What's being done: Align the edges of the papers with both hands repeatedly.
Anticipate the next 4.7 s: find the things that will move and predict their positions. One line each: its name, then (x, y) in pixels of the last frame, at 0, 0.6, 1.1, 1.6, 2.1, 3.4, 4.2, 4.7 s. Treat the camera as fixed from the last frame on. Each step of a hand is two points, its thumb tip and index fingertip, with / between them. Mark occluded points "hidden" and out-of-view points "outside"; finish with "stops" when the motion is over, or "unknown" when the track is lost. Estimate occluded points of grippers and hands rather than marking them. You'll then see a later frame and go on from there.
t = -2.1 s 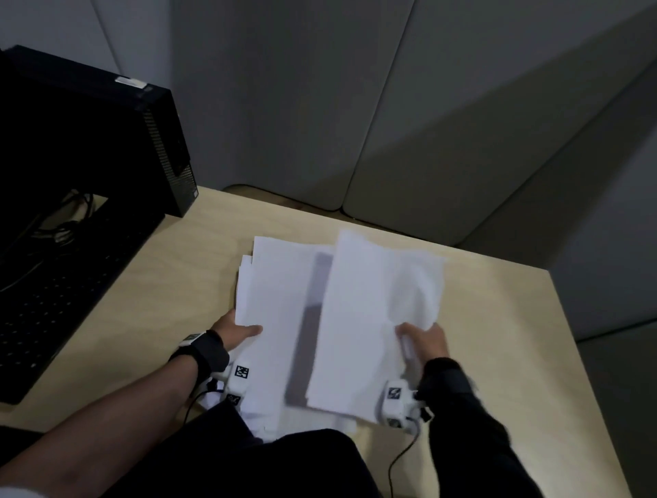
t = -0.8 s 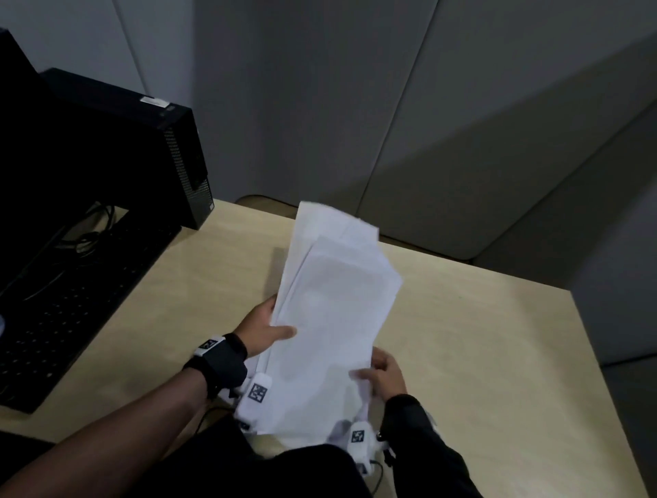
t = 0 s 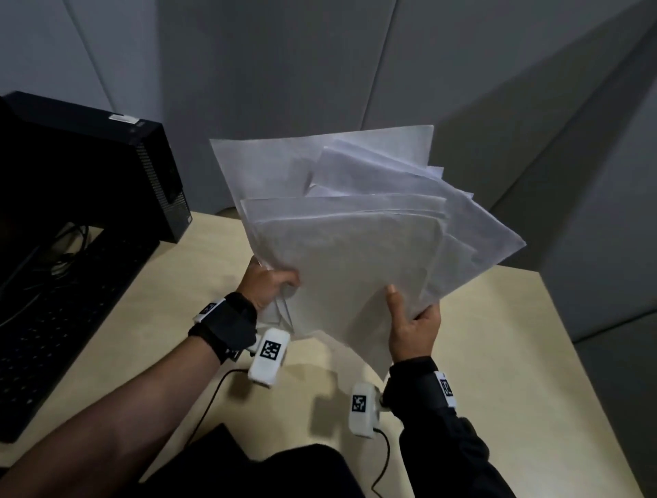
stack of white papers: (349, 252) (355, 277) (348, 289) (349, 302) (344, 297) (359, 286) (344, 306) (342, 308)
left hand: (301, 283)/(299, 261) (307, 279)/(304, 256) (303, 284)/(294, 259) (312, 295)/(305, 273) (304, 288)/(297, 268) (309, 281)/(307, 263) (302, 291)/(299, 269) (305, 298)/(298, 283)
right hand: (394, 292)/(407, 279) (397, 295)/(418, 281) (393, 314)/(405, 298) (390, 314)/(397, 303) (377, 315)/(393, 300) (400, 314)/(412, 307) (389, 309)/(395, 291) (381, 316)/(386, 307)

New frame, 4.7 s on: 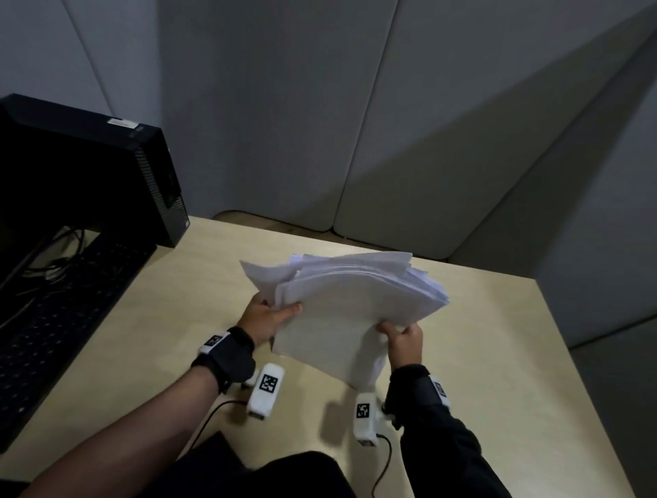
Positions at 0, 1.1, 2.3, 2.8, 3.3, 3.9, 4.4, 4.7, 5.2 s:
stack of white papers: (341, 316) (320, 363) (288, 402) (325, 306) (325, 322) (324, 332) (332, 310) (324, 327) (321, 338)
left hand: (304, 306)/(297, 290) (274, 355)/(268, 373) (229, 394)/(229, 382) (262, 305)/(257, 289) (266, 307)/(263, 288) (254, 302)/(254, 291) (265, 299)/(260, 280) (261, 321)/(256, 306) (256, 313)/(248, 301)
right hand: (381, 324)/(385, 315) (341, 393)/(338, 403) (339, 434)/(339, 436) (381, 353)/(389, 338) (384, 348)/(394, 336) (392, 351)/(399, 338) (387, 339)/(398, 331) (378, 354)/(392, 345) (394, 361)/(395, 345)

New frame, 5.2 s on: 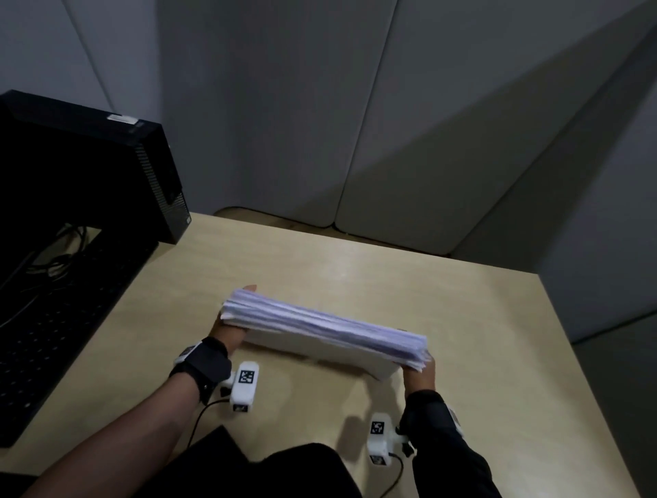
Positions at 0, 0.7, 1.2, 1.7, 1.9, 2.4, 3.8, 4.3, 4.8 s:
stack of white papers: (323, 334) (332, 326) (331, 341) (310, 390) (300, 406) (329, 295) (326, 322) (321, 330) (311, 351)
left hand: (258, 308)/(250, 297) (268, 309)/(264, 289) (273, 313)/(270, 305) (245, 358)/(239, 344) (248, 392)/(244, 374) (264, 306)/(263, 292) (259, 327)/(258, 311) (269, 340)/(264, 321) (267, 362)/(268, 360)
right hand: (396, 356)/(397, 341) (390, 349)/(403, 327) (386, 344)/(390, 340) (362, 396)/(369, 383) (346, 438)/(349, 425) (378, 339)/(391, 328) (385, 357)/(392, 344) (370, 372)/(377, 360) (382, 354)/(376, 355)

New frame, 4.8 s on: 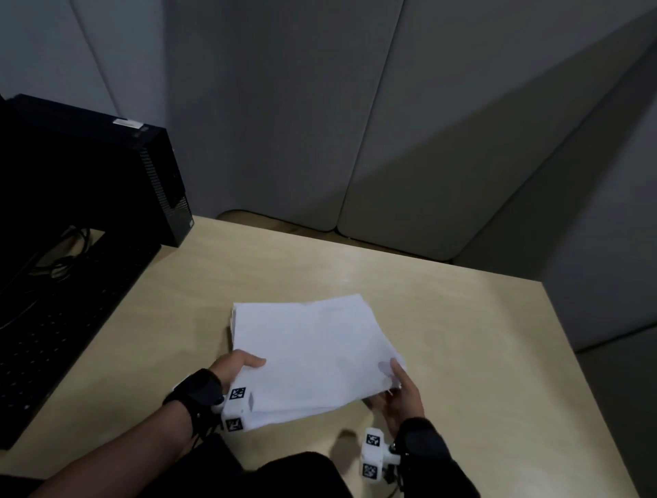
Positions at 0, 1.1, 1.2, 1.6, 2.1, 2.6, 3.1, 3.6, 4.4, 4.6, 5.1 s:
stack of white papers: (311, 357) (327, 370) (335, 355) (348, 331) (346, 332) (334, 359) (319, 383) (316, 378) (326, 373) (325, 377) (328, 367)
left hand: (266, 367)/(268, 365) (294, 357)/(276, 350) (300, 353)/(289, 339) (302, 321)/(294, 302) unknown
right hand: (383, 362)/(377, 362) (358, 401)/(354, 384) (362, 396)/(357, 380) (378, 344)/(388, 346) (393, 338)/(389, 325) (383, 354)/(384, 353) (344, 400)/(352, 382) (341, 400)/(351, 383) (395, 364)/(358, 373) (400, 360)/(360, 370) (350, 379)/(352, 370)

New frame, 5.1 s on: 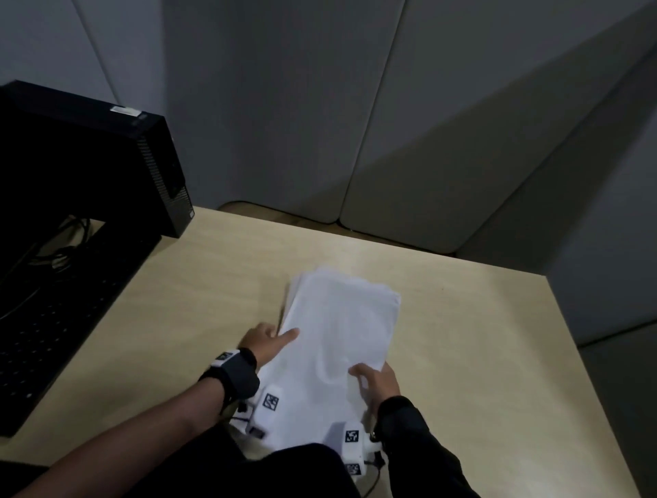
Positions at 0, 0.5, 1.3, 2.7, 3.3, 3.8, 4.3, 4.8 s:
stack of white papers: (328, 359) (341, 308) (337, 313) (306, 378) (333, 303) (320, 325) (316, 331) (316, 349)
left hand: (301, 327)/(282, 333) (299, 308)/(295, 281) (300, 311)/(301, 287) (233, 373)/(240, 357) (261, 302)/(256, 287) (252, 309)/(247, 297) (251, 311)/(250, 292) (256, 322)/(253, 299)
right hand: (350, 372)/(352, 362) (363, 324)/(377, 315) (363, 333)/(370, 324) (355, 408)/(360, 404) (386, 338)/(404, 322) (381, 350)/(396, 334) (390, 339)/(392, 335) (385, 339)/(392, 329)

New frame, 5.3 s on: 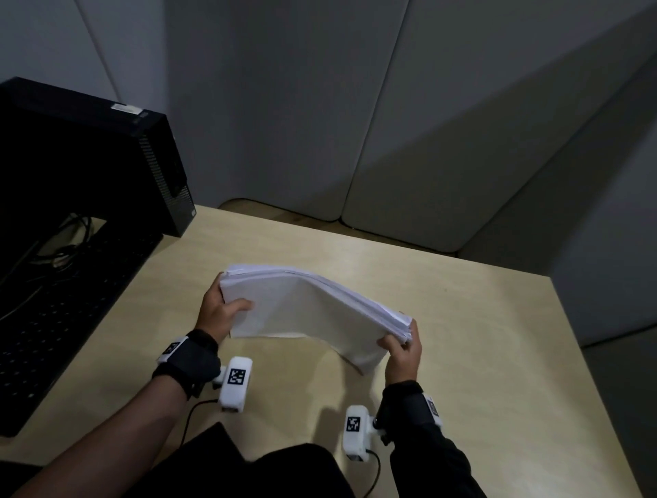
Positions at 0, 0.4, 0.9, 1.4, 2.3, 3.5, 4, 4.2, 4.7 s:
stack of white papers: (316, 308) (313, 309) (312, 311) (313, 316) (326, 321) (347, 326) (341, 308) (343, 298) (339, 312)
left hand: (254, 305)/(247, 277) (245, 273)/(243, 283) (246, 272)/(239, 282) (239, 273)/(230, 277) (320, 285)/(324, 267) (314, 292)/(304, 269) (305, 284)/(299, 263) (304, 282)/(291, 261) (306, 281)/(296, 257)
right hand: (380, 338)/(386, 318) (400, 303)/(399, 318) (397, 297)/(408, 313) (404, 298)/(407, 311) (415, 306)/(418, 306) (372, 326)/(387, 308) (378, 318)/(387, 295) (383, 310)/(402, 298) (391, 300)/(410, 283)

